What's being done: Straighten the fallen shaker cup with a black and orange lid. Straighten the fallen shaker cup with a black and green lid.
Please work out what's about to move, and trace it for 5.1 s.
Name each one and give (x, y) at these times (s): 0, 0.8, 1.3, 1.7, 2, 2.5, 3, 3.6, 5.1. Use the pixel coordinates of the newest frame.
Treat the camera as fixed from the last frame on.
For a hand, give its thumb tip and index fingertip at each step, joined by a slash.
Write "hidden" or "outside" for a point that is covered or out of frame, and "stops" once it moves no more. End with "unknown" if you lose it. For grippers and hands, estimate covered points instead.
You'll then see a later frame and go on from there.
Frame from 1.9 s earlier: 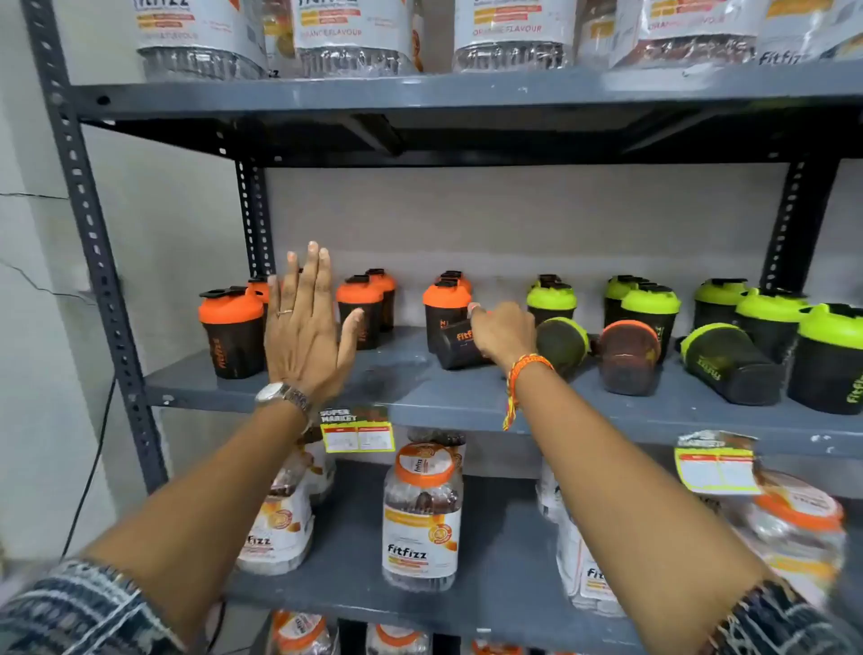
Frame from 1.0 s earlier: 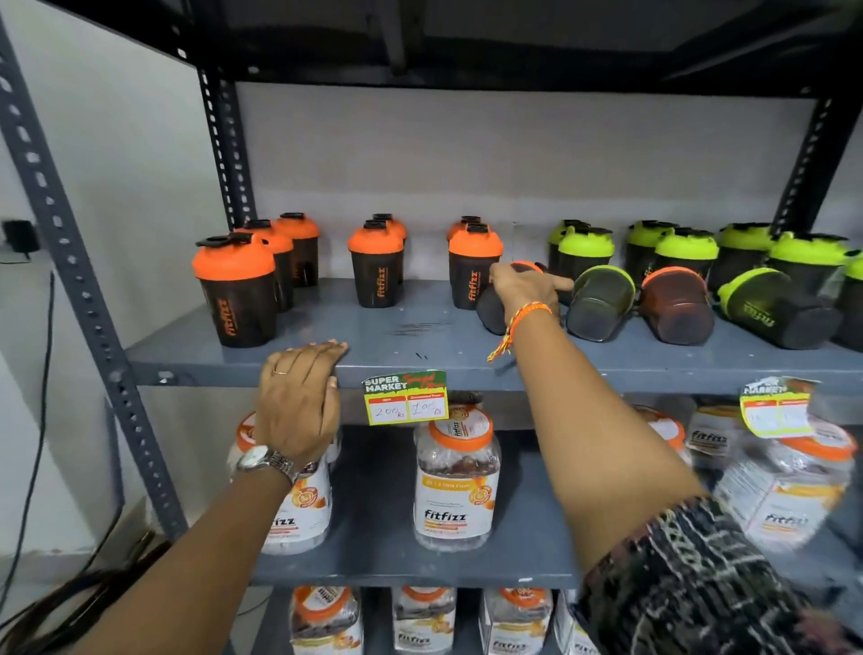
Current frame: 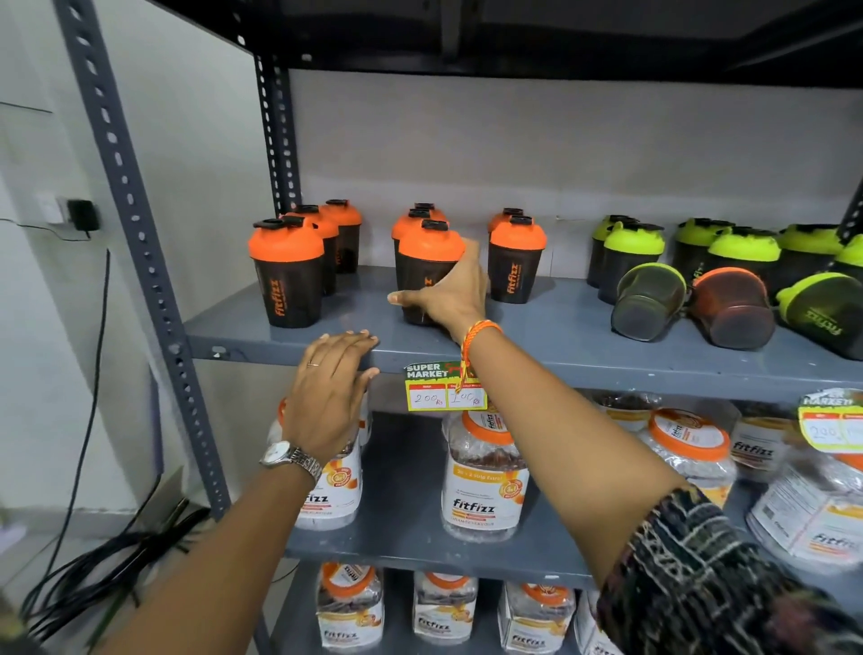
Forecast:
black shaker cup with orange lid: (430, 273) (411, 274) stops
black shaker cup with green lid: (649, 301) (649, 301) (639, 303) (634, 303) (642, 293) (667, 274) (673, 290) (687, 287) (687, 287)
black shaker cup with orange lid: (732, 308) (732, 308) (732, 308) (732, 308) (732, 308) (732, 308) (732, 308) (732, 308) (807, 248)
left hand: (370, 364)/(369, 334) (371, 354)/(373, 342) (568, 374)/(552, 347) (580, 388)/(563, 355) (578, 385)/(564, 353) (580, 386)/(567, 356) (581, 385)/(568, 354) (580, 386)/(565, 354) (581, 399)/(564, 351)
right hand: (387, 292)/(451, 250) (475, 282)/(522, 251) (650, 269)/(685, 303) (614, 286)/(650, 296) (642, 272)/(641, 284) (657, 317)/(653, 279) (659, 334)/(665, 292) (698, 355)/(702, 315) (805, 289)/(806, 266)

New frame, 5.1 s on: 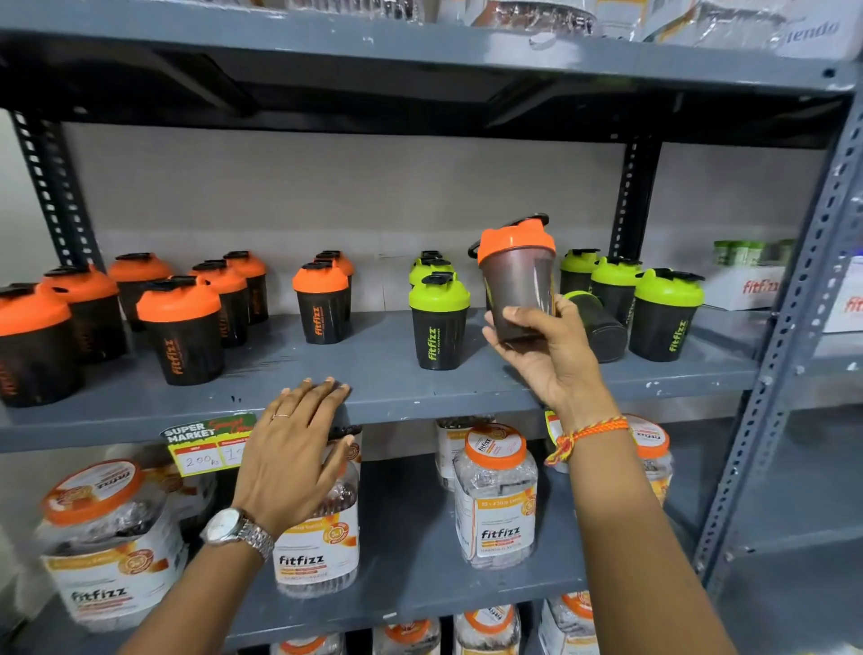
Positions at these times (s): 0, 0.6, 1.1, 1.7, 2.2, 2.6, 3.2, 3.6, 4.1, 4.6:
black shaker cup with orange lid: (518, 278) (395, 270) (322, 323) (313, 327) stops
black shaker cup with green lid: (597, 328) (597, 328) (597, 328) (597, 328) (597, 328) (580, 323) (579, 332) (563, 310) (550, 316) (545, 318)
left hand: (348, 436)/(338, 391) (321, 443)/(309, 392) (298, 448)/(308, 387) (293, 456)/(308, 389) (338, 452)/(332, 391) (395, 450)/(398, 389) (397, 448)/(400, 391) (404, 444)/(401, 392) (416, 413)/(406, 391) (420, 369)/(403, 323)
right hand: (502, 315)/(519, 293) (390, 297)/(388, 274) (320, 364)/(334, 318) (321, 379)/(326, 328) (427, 380)/(417, 336) (589, 314)/(622, 311) (575, 313)/(599, 335) (569, 319)/(565, 323) (554, 360)/(550, 325) (556, 366)/(553, 320)

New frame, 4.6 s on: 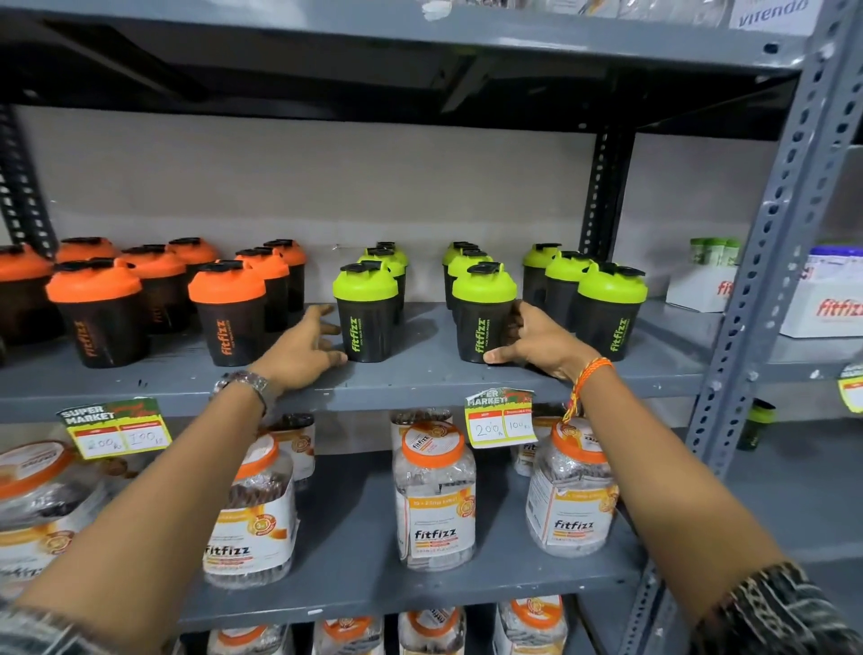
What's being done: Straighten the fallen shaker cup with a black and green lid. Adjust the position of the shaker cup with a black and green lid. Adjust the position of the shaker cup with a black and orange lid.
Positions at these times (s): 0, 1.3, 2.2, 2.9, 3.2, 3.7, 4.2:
black shaker cup with green lid: (365, 312) (383, 310) stops
black shaker cup with orange lid: (229, 312) (229, 312) (229, 312) (246, 319) (233, 326) (239, 317) (238, 317)
left hand: (342, 359)/(332, 312) (372, 357)/(370, 321) (327, 378)/(326, 335) (91, 384)/(81, 334) (79, 380)/(86, 334) (84, 370)/(101, 334) (90, 372)/(106, 334)
right hand: (485, 362)/(490, 314) (495, 362)/(494, 323) (496, 372)/(509, 348) (245, 377)/(269, 327) (223, 384)/(251, 338) (229, 374)/(257, 328) (229, 375)/(257, 330)

